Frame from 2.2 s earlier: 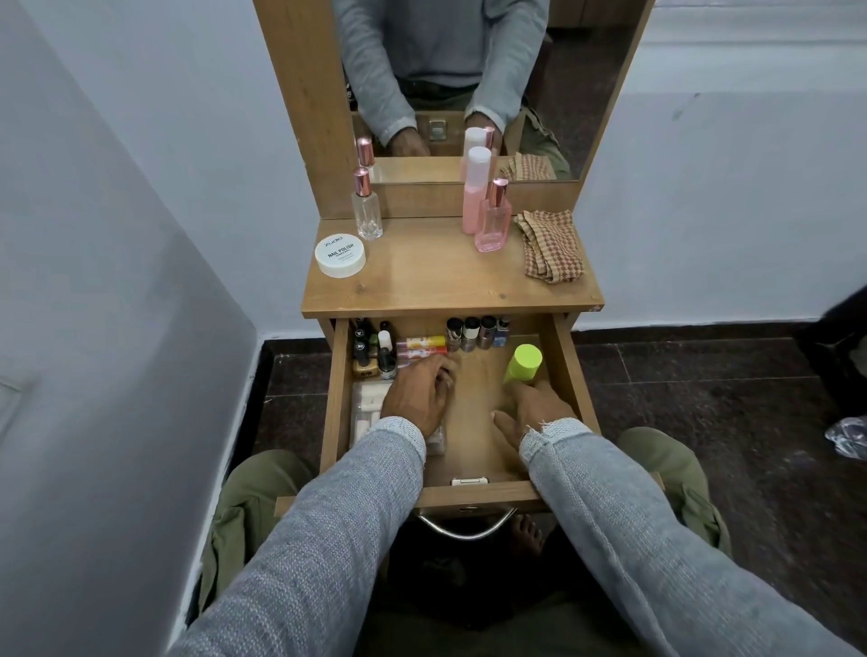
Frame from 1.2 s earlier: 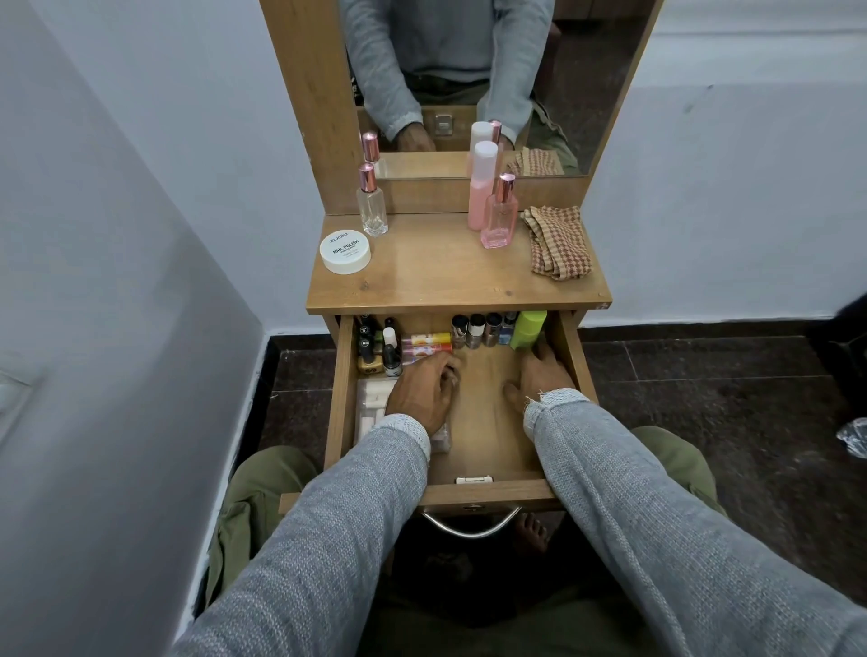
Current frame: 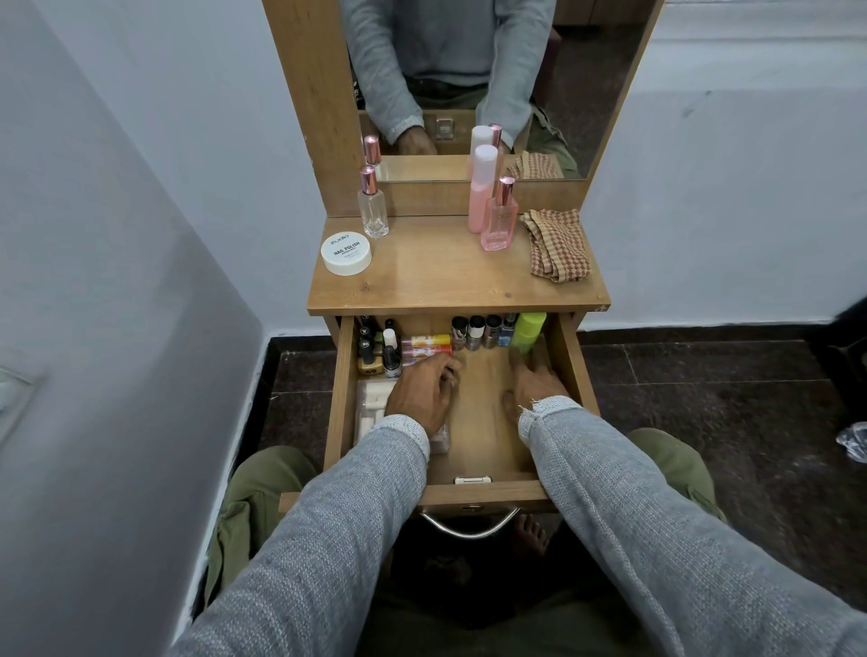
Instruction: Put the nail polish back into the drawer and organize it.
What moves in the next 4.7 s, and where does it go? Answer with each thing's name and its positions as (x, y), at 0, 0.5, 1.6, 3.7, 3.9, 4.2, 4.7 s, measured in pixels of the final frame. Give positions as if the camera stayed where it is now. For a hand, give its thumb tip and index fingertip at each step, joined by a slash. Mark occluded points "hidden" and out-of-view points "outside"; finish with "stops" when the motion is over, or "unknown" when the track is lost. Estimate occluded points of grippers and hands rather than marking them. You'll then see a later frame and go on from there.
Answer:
clear glass bottle with rose-gold cap: (373, 207) (373, 207) (373, 207) (424, 231) (433, 252) (453, 350) (472, 395)
pink glass bottle with rose-gold cap: (499, 219) (499, 219) (499, 219) hidden (501, 231) (501, 345) (498, 396)
left hand: (443, 378)/(460, 369) (445, 376)/(460, 367) (448, 370)/(460, 360) (425, 234)/(421, 183) (435, 261)/(425, 204) (452, 356)/(451, 296) (464, 396)/(479, 346)
right hand: (511, 392)/(512, 343) (508, 373)/(509, 346) (492, 362)/(496, 356) unknown

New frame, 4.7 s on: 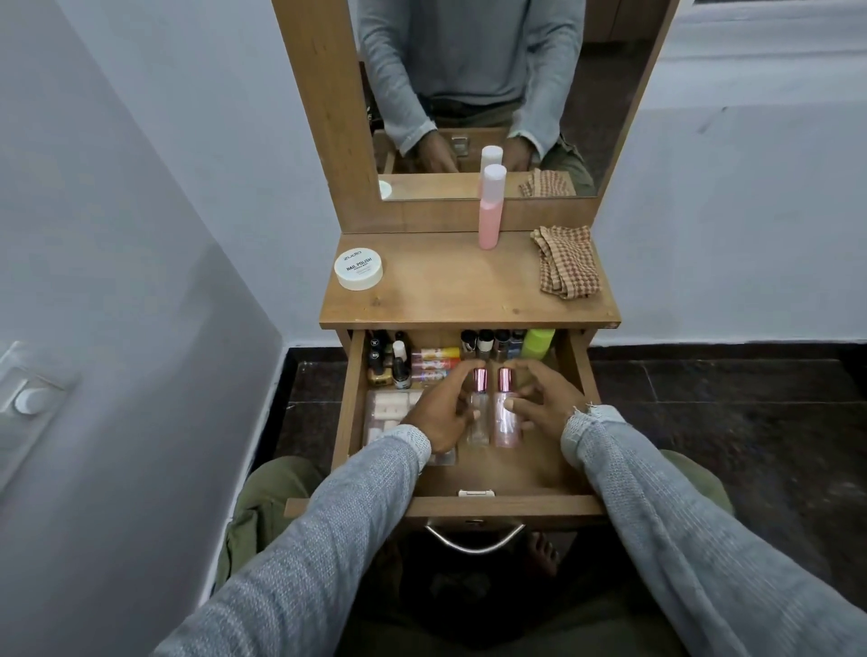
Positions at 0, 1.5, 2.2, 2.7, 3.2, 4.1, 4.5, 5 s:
clear glass bottle with rose-gold cap: (478, 410) (482, 418) (478, 413) (474, 403) (472, 401) (471, 402) (469, 402) (463, 382)
pink glass bottle with rose-gold cap: (505, 412) (504, 417) (497, 410) (493, 400) stops
left hand: (471, 412)/(486, 362) (469, 410)/(477, 403) (474, 423)/(485, 378) (469, 422)/(479, 378) (465, 421)/(477, 377) (464, 419)/(478, 376) (475, 406)/(476, 372) (448, 302)/(448, 267)
right hand: (505, 405)/(501, 369) (505, 405)/(501, 402) (493, 408)/(485, 405) (498, 416)/(489, 372) (493, 424)/(485, 371) (496, 421)/(484, 371) (491, 412)/(489, 371) (493, 256)/(505, 237)

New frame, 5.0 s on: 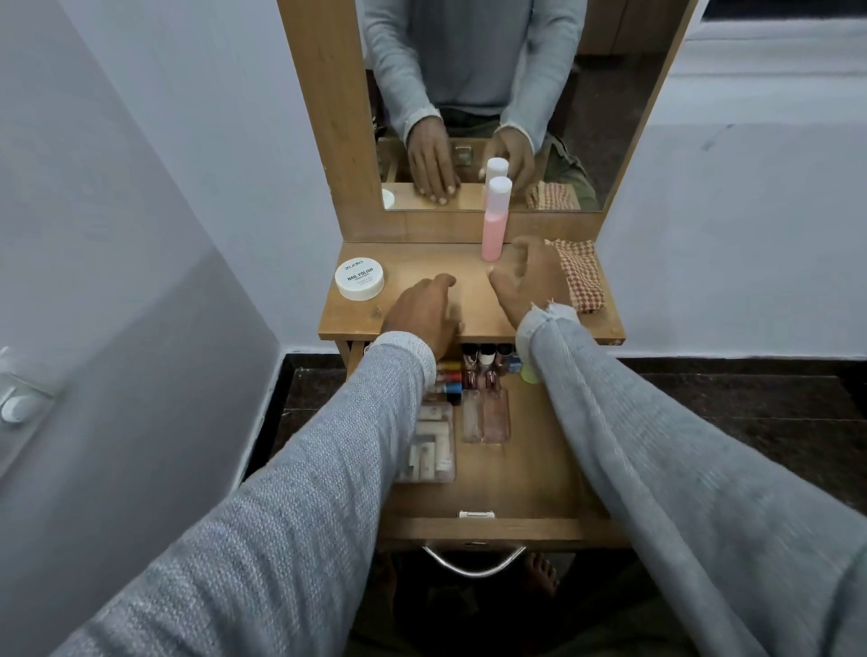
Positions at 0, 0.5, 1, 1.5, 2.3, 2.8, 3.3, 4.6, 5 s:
tall pink bottle with white cap: (496, 219) (492, 217) (500, 234) (529, 422) (522, 419) (522, 418) (521, 415) hidden hidden
left hand: (451, 313)/(451, 277) (455, 323)/(447, 271) (455, 322)/(446, 269) (445, 341)/(449, 306) (479, 423)/(490, 396) (474, 411)/(489, 384) (477, 416)/(490, 395) (371, 288)/(333, 254) (382, 296)/(344, 265)
right hand: (497, 268)/(509, 249) (480, 233)/(509, 217) (481, 254)/(511, 237) (515, 437)/(543, 418) (509, 412)/(528, 422) (517, 419)/(528, 410) (504, 425)/(517, 419) (443, 331)/(450, 319) (441, 333)/(449, 319)

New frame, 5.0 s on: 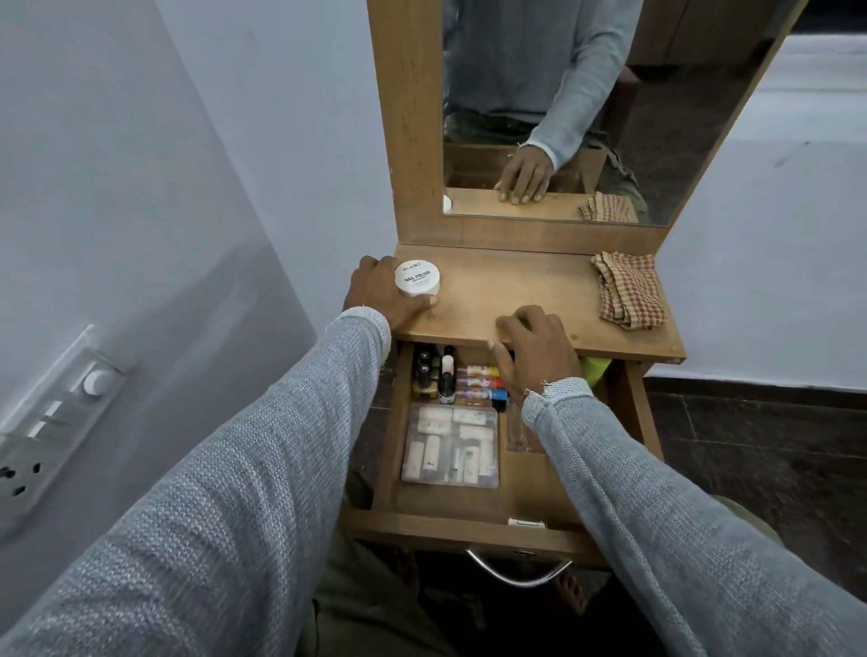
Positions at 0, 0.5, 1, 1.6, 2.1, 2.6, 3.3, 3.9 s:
round white nail polish remover jar: (417, 280) (460, 332) (518, 433) (524, 478) (526, 480) stops
left hand: (436, 301)/(400, 267) (475, 365)/(451, 313) (509, 461)/(496, 395) (498, 475)/(505, 452) (495, 474)/(508, 455) (493, 469)/(504, 446) (492, 435)/(501, 426) (515, 530)/(521, 528)
right hand: (495, 341)/(503, 328) (494, 351)/(505, 317) (531, 435)/(535, 425) (536, 479)/(550, 471) (523, 496)/(521, 450) (531, 488)/(521, 447) (532, 450)/(553, 466) (546, 529)/(552, 559)

